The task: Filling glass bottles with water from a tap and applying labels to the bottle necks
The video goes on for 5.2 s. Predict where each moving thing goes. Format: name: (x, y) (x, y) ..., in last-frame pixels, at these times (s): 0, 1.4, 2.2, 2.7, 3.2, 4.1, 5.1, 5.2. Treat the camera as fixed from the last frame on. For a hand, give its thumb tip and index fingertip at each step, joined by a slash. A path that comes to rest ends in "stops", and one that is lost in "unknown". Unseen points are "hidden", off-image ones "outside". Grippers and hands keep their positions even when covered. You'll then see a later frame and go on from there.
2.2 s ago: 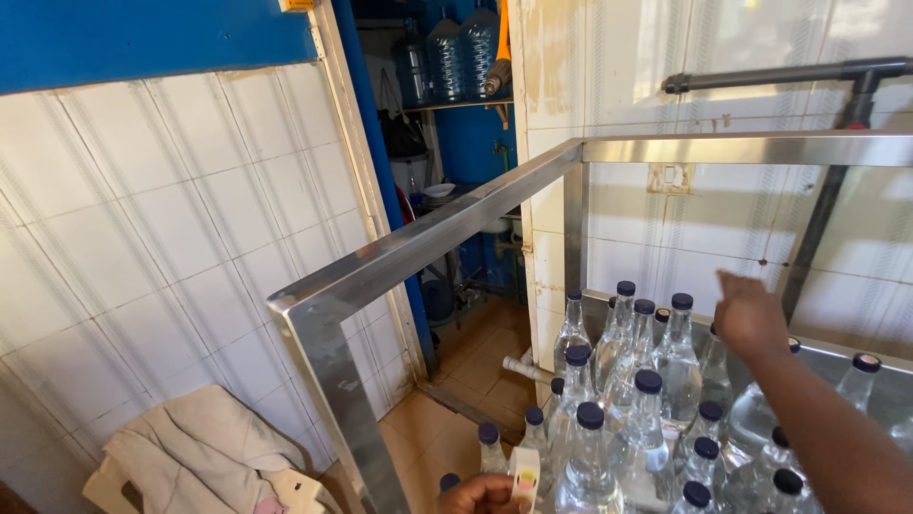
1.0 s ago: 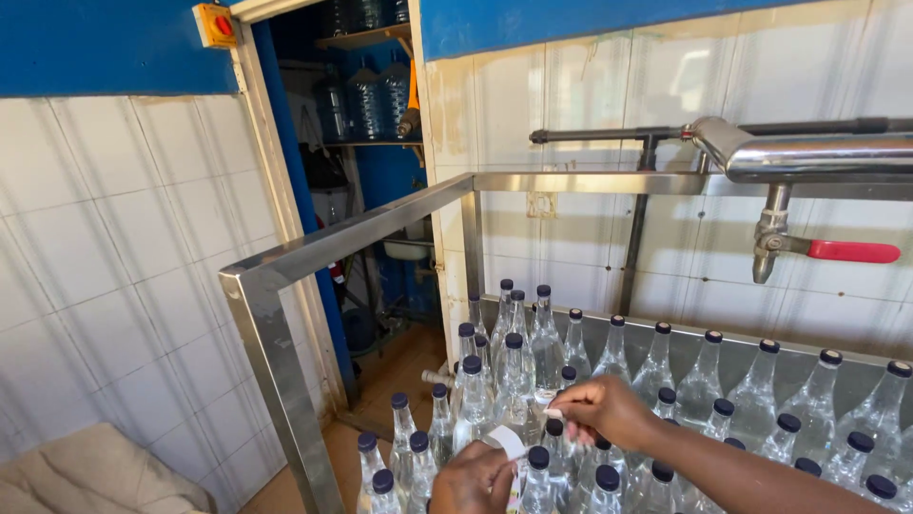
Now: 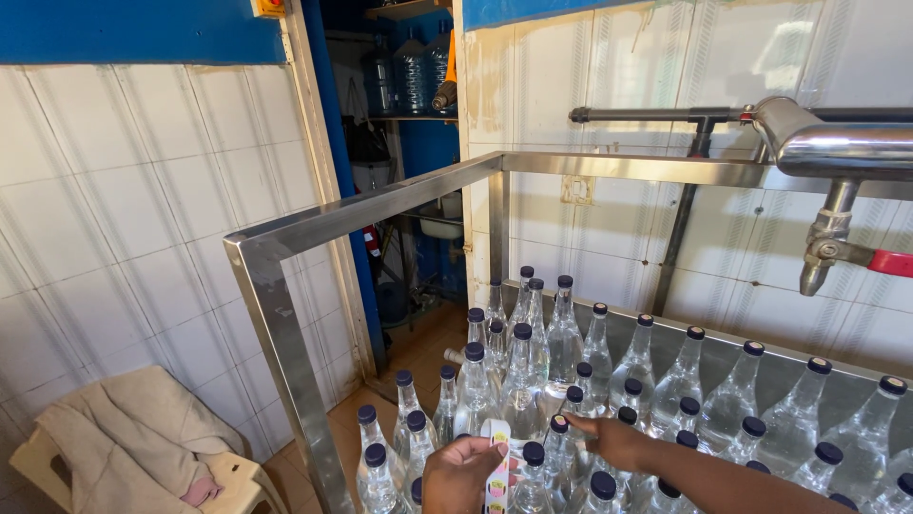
white strip of round stickers: (496, 465) (532, 476) (503, 447) (502, 452) (501, 457) (503, 459) (496, 464) (499, 471)
left hand: (504, 445)/(504, 453) (529, 459)/(541, 438) (496, 452)/(504, 440) (495, 458)/(503, 443) (502, 445)/(500, 451) (505, 458)/(506, 452) (501, 458)/(497, 460) (502, 457)/(497, 465)
right hand: (587, 445)/(564, 410) (543, 447)/(526, 431) (593, 409)/(573, 384) (589, 418)/(570, 387) (538, 429)/(528, 410) (588, 365)/(582, 365) (609, 396)/(582, 359) (605, 390)/(594, 357)

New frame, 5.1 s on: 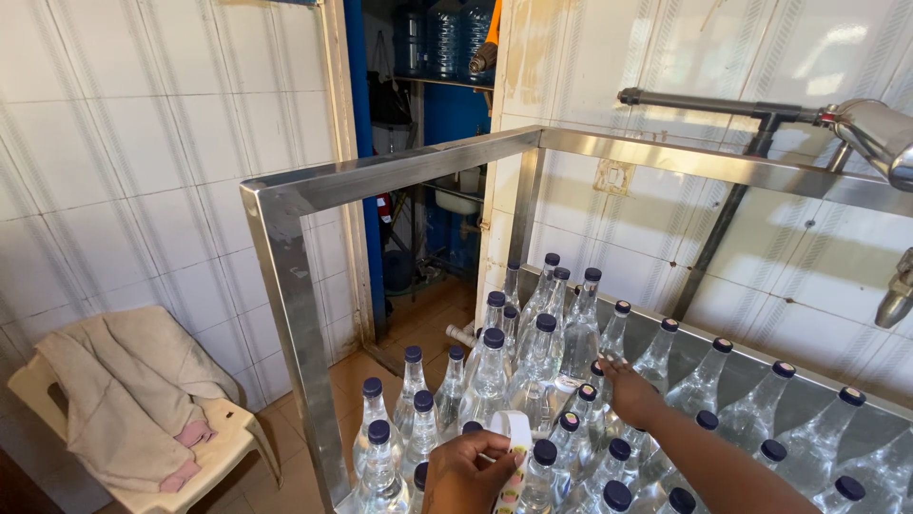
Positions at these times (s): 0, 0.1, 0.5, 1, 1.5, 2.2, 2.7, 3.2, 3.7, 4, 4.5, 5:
white strip of round stickers: (514, 457) (518, 465) (545, 482) (556, 465) (545, 452) (530, 482) (537, 513) (531, 491) (522, 467) (556, 488) (595, 506) (573, 507)
small round sticker: hidden hidden hidden (595, 420) (628, 442) stops
small round sticker: hidden hidden hidden hidden hidden hidden hidden hidden hidden hidden (600, 485) (637, 384)
left hand: (520, 451)/(515, 452) (522, 451)/(516, 459) (542, 445)/(546, 454) (551, 478)/(559, 455) (547, 482)/(547, 447) (543, 477)/(530, 486) (546, 510)/(543, 507) (541, 472)/(557, 489) (530, 480)/(543, 477) (559, 478)/(569, 482) (597, 500)/(606, 482) (571, 504)/(564, 483)
right hand: (622, 395)/(598, 354) (619, 389)/(612, 355) (537, 467)/(533, 432) (609, 413)/(592, 416) (647, 476)/(618, 435) (641, 452)/(627, 422) (541, 510)/(518, 490) (661, 434)/(647, 422) (668, 447)/(639, 407) (663, 453)/(649, 406) (601, 500)/(582, 466) (651, 387)/(637, 380)

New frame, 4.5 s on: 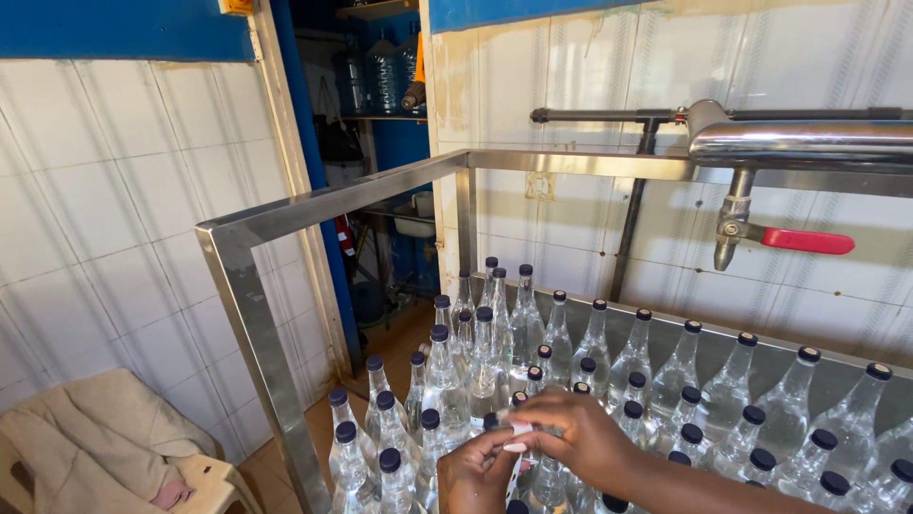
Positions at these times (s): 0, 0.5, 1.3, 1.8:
white strip of round stickers: (518, 445) (512, 459) (486, 462) (489, 469)
small round sticker: (519, 427) (560, 352) (580, 357) hidden
left hand: (519, 441)/(527, 426) (509, 456)/(504, 442) (485, 457)/(486, 452) (489, 440)/(496, 449)
right hand: (522, 439)/(502, 414) (571, 353)/(560, 350) (602, 375)/(576, 357) (549, 366)/(544, 338)

